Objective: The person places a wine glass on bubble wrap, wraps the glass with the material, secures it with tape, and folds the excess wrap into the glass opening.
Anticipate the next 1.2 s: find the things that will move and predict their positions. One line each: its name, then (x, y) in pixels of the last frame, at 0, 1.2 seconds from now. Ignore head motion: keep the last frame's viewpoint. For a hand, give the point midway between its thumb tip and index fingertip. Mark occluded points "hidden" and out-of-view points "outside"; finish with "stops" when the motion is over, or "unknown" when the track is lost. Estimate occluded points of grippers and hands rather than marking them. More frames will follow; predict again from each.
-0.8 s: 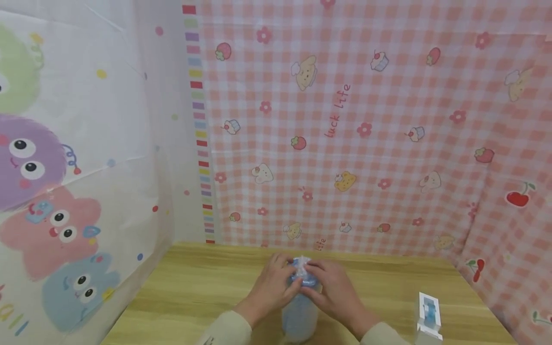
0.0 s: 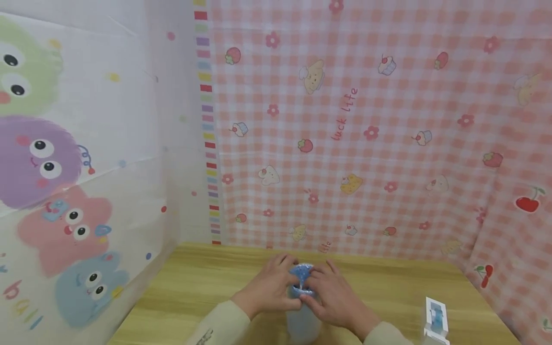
right hand: (299, 288) (310, 273)

